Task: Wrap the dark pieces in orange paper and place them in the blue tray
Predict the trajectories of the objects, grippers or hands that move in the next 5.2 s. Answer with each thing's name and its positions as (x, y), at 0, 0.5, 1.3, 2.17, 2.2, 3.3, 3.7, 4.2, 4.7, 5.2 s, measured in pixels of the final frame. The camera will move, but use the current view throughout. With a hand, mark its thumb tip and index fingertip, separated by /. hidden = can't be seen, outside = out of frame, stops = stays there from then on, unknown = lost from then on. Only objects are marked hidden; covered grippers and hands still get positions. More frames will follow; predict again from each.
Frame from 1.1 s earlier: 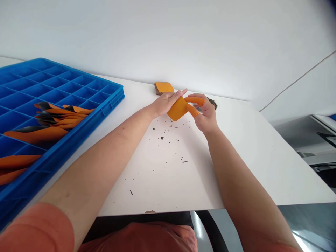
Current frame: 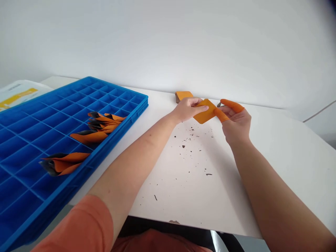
orange paper wrapper with dark piece: (205, 111) (209, 109) (213, 104) (153, 111) (121, 119) (60, 129) (77, 135) (90, 136) (89, 138) (82, 145)
left hand: (211, 106)/(206, 110) (217, 102)/(212, 105) (221, 97)/(221, 92) (146, 110)/(150, 106) (131, 114)/(135, 109) (69, 126)/(62, 125) (78, 138)/(84, 130) (88, 136)/(100, 133) (90, 144)/(82, 150) (71, 144)/(94, 146)
right hand: (214, 110)/(220, 102) (209, 110)/(220, 99) (211, 106)/(220, 102) (202, 112)/(199, 104) (201, 113)/(199, 105) (190, 121)/(188, 119) (187, 123)/(187, 121) (184, 126)/(183, 123) (184, 126)/(183, 125) (183, 127)/(182, 127)

